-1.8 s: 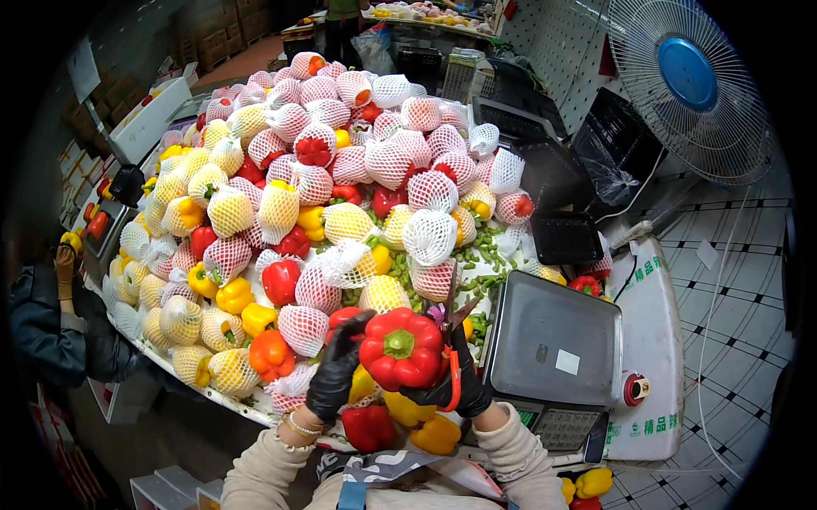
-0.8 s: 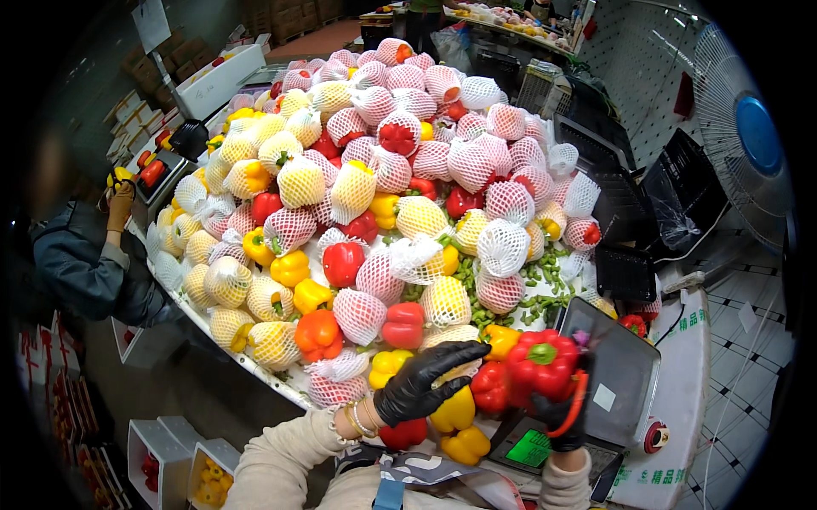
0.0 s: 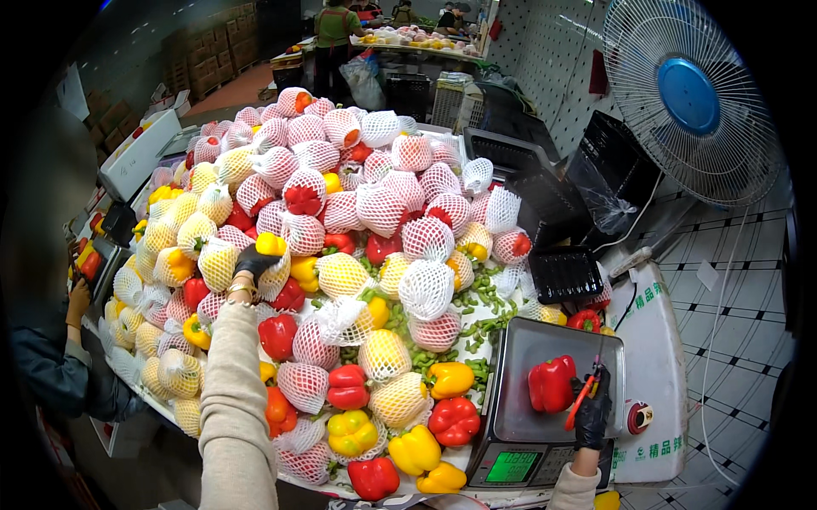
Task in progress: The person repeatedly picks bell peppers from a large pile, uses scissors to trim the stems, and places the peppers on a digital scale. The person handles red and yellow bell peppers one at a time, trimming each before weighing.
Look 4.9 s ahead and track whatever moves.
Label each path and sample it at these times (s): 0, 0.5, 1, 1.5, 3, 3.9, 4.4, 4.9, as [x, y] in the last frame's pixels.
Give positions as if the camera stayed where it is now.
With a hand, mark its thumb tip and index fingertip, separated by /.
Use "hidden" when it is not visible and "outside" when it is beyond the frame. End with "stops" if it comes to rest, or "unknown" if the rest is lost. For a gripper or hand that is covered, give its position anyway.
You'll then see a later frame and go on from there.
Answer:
orange-handled scissors: [588, 386] [474, 406] [432, 373] [450, 352] [592, 383] [618, 379] [614, 378] [609, 416]
red bell pepper: [551, 384] [551, 384] [551, 384] [551, 384] [551, 384] [551, 384] [551, 384] [546, 364]
yellow bell pepper: [269, 254] [299, 309] [355, 388] [305, 383] [543, 400] [580, 386] [580, 386] [601, 406]
white foam net sleeve: [272, 275] [344, 334] [397, 362] [396, 321] [380, 359] stops
left hand: [275, 254]/[265, 248] [314, 333]/[282, 300] [372, 422]/[308, 350] [285, 412]/[295, 378] [451, 466]/[459, 421] [414, 442]/[423, 423] [437, 437]/[440, 395] [536, 384]/[553, 333]
right hand: [573, 385]/[596, 366] [462, 414]/[461, 373] [402, 380]/[404, 360] [419, 355]/[450, 324] [557, 416]/[571, 357] [617, 371]/[620, 367] [604, 373]/[614, 368] [601, 409]/[620, 400]

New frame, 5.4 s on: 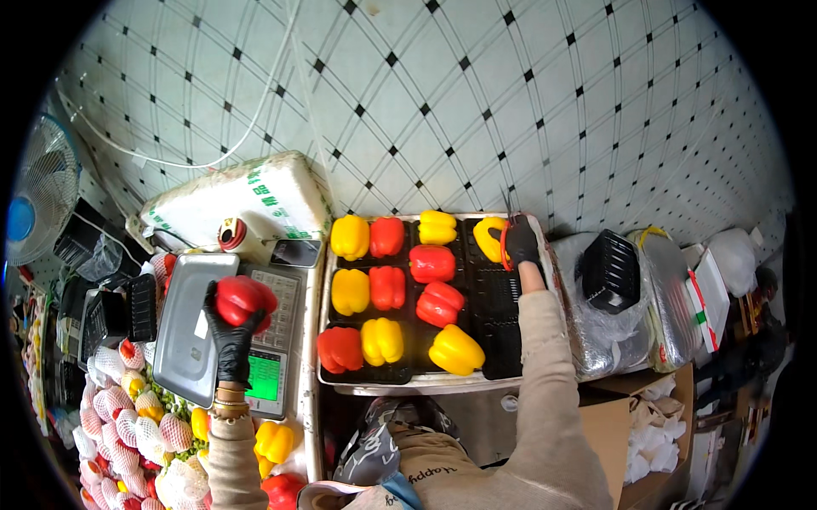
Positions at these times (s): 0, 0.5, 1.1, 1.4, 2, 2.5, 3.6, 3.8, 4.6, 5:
orange-handled scissors: [507, 236] [450, 247] [518, 227] [535, 225] [231, 268] [203, 365] [182, 493] [177, 485] [201, 499] [210, 508]
red bell pepper: [244, 302] [313, 313] [503, 225] [522, 229] hidden hidden hidden hidden hidden hidden
yellow bell pepper: [492, 238] [476, 233] [476, 233] [476, 233] hidden hidden hidden hidden hidden hidden
yellow bell pepper: outside outside outside outside outside outside [220, 503] [209, 502] outside outside
white foam net sleeve: outside outside outside outside outside outside outside outside outside [214, 506]
left hand: [257, 317]/[212, 288] [339, 343]/[286, 286] [380, 363]/[376, 318] [318, 400]/[313, 374] [240, 455]/[230, 442] outside outside outside outside outside
right hand: [482, 231]/[503, 215] [438, 243]/[450, 224] [499, 236]/[518, 211] [521, 229]/[529, 222] [230, 268]/[213, 255] [210, 367]/[187, 364] outside/[184, 505] [190, 508]/[181, 499] outside/[183, 501] outside/[200, 509]

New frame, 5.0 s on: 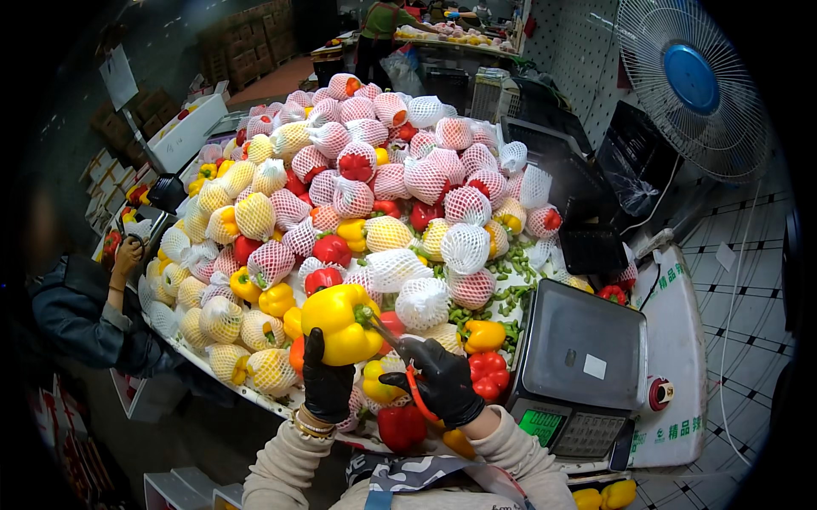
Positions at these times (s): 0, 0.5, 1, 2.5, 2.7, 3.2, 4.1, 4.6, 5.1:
orange-handled scissors: [406, 363] [469, 347] [615, 315] [453, 299] [473, 331] [461, 309] [442, 341] [465, 356] [440, 360]
yellow bell pepper: [341, 324] [395, 335] [585, 321] [590, 335] stops
white foam net sleeve: [410, 371] [426, 395] stops
orange-red bell pepper: [356, 163] [356, 163] [356, 163] [409, 315] [424, 338] [407, 329] [387, 335] [377, 321] [370, 328]
white foam net sleeve: [357, 157] [357, 157] [357, 157] [411, 297] [427, 300] [431, 303] [455, 294] stops
left hand: [307, 333]/[328, 313] [381, 346]/[378, 314] [391, 330]/[390, 309] [385, 314]/[381, 285] [401, 331]/[400, 302] [420, 363]/[394, 299] [410, 363]/[347, 308] [336, 325]/[381, 299] [338, 341]/[373, 309]
right hand: [390, 378]/[403, 346] [450, 360]/[449, 339] [587, 329]/[612, 297] [419, 335]/[438, 286] [441, 343]/[436, 311] [428, 334]/[448, 293] [411, 368]/[428, 321] [433, 363]/[449, 335] [432, 378]/[445, 343]

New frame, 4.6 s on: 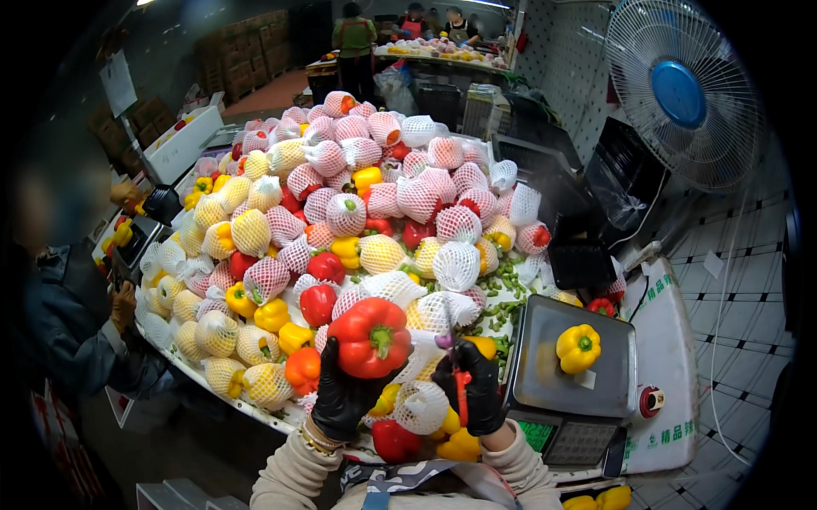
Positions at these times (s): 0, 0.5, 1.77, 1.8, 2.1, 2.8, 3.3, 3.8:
orange-handled scissors: [457, 370] [433, 374] [630, 358] [626, 362] [641, 372] [626, 398] [620, 372] outside
yellow bell pepper: [578, 348] [578, 348] [578, 348] [578, 348] [578, 348] [577, 346] [596, 382] outside
orange-red bell pepper: [370, 337] [363, 343] [616, 368] [618, 374] [619, 383] [616, 387] [607, 369] outside
left hand: [333, 341]/[375, 316] [335, 357]/[368, 326] [471, 403]/[485, 404] [476, 405]/[490, 406] [463, 392]/[476, 379] [568, 370]/[560, 312] [584, 357]/[590, 362] [620, 486]/[615, 492]
right hand: [426, 377]/[441, 350] [425, 392]/[437, 358] [603, 374]/[630, 351] [609, 378]/[636, 360] [620, 371]/[647, 368] [622, 392]/[636, 384] [611, 362]/[622, 359] outside

